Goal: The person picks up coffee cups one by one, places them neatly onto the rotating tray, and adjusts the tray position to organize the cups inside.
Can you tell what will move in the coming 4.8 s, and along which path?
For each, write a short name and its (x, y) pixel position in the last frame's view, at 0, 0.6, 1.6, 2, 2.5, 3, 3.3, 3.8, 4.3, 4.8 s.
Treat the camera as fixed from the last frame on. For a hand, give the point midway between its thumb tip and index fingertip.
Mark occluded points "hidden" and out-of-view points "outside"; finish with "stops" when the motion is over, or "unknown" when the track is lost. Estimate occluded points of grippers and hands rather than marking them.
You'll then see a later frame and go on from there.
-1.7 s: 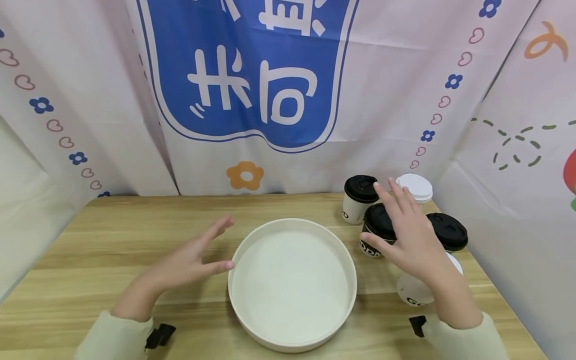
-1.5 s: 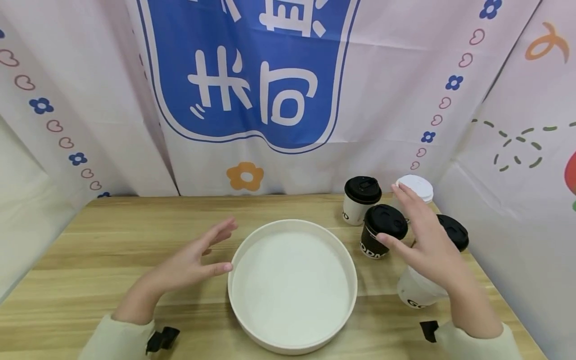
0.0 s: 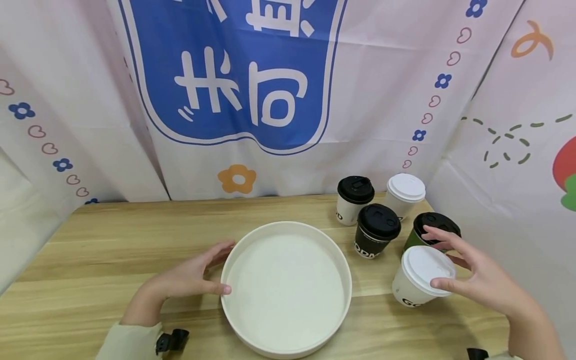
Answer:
white coffee cup with white lid: (422, 277) (424, 279) (420, 280) (418, 280) (412, 276) (407, 273) (400, 272) (389, 269) (379, 269) (373, 270)
right hand: (418, 253) (416, 265) (413, 269) (412, 269) (405, 264) (400, 263) (393, 262) (382, 261) (371, 257) (367, 257)

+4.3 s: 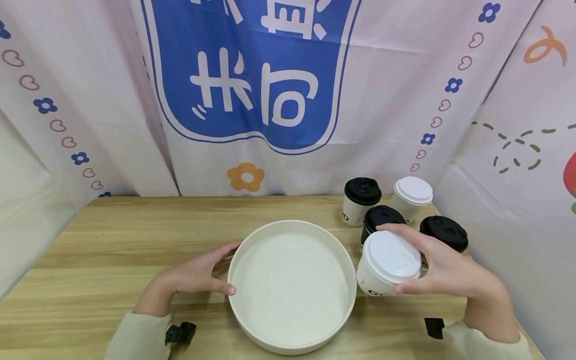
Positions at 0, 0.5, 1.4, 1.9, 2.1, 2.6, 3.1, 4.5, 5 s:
white coffee cup with white lid: (388, 263) (383, 261) (347, 268) (331, 280) (326, 283) (316, 291) (307, 301) (297, 310) (299, 310)
right hand: (378, 257) (373, 256) (337, 263) (320, 276) (315, 280) (303, 289) (295, 299) (286, 310) (288, 311)

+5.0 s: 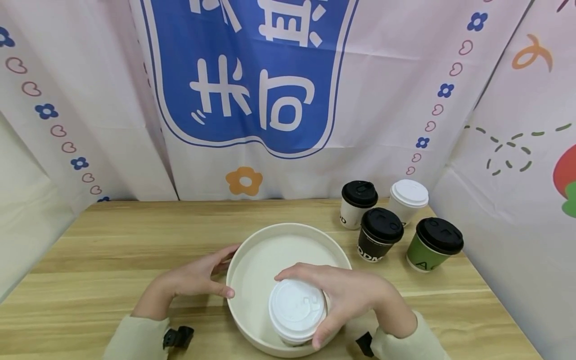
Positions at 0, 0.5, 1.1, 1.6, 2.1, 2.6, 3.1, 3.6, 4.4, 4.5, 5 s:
right hand: (287, 311) (295, 288) (335, 252) (358, 238) (385, 229) (409, 219) (427, 215) (432, 216) (432, 227) (432, 229) (430, 232)

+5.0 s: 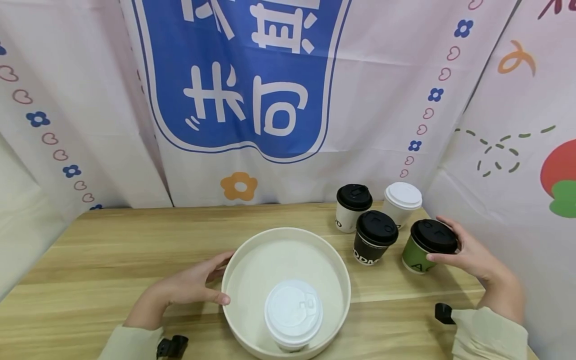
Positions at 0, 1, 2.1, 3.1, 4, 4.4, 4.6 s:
white coffee cup with white lid: (293, 315) (293, 315) (293, 315) (293, 315) (286, 315) (281, 315) (280, 315)
green coffee cup with black lid: (429, 246) (431, 248) (435, 248) (432, 254) (425, 259) stops
right hand: (424, 233) (423, 236) (425, 237) (423, 243) (412, 248) (408, 250) (407, 250)

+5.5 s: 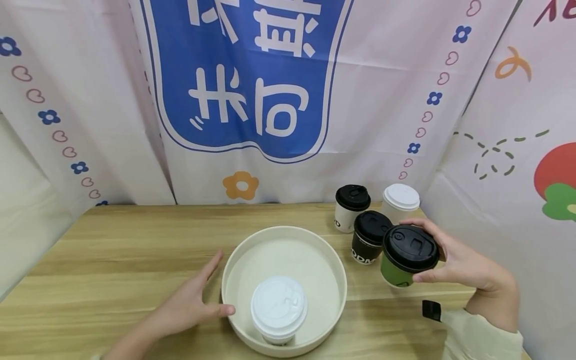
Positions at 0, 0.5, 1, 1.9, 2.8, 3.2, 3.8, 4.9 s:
white coffee cup with white lid: (279, 311) (279, 311) (277, 308) (267, 306) (262, 304) (259, 302) stops
green coffee cup with black lid: (408, 255) (407, 255) (407, 254) (406, 254) (403, 253) (404, 253) (406, 253) (387, 249)
left hand: (220, 276) (225, 292) (227, 289) (226, 279) (225, 274) (227, 271) stops

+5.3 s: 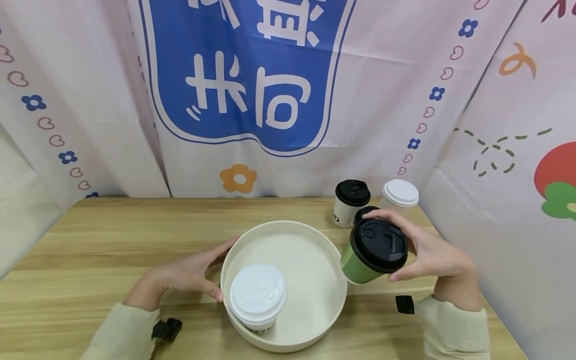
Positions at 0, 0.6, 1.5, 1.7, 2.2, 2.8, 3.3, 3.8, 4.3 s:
green coffee cup with black lid: (373, 250) (348, 264) (323, 286) (321, 290) (317, 297) stops
right hand: (368, 245) (343, 259) (316, 282) (315, 288) (310, 294) (309, 295) (309, 295) (318, 284) (333, 265)

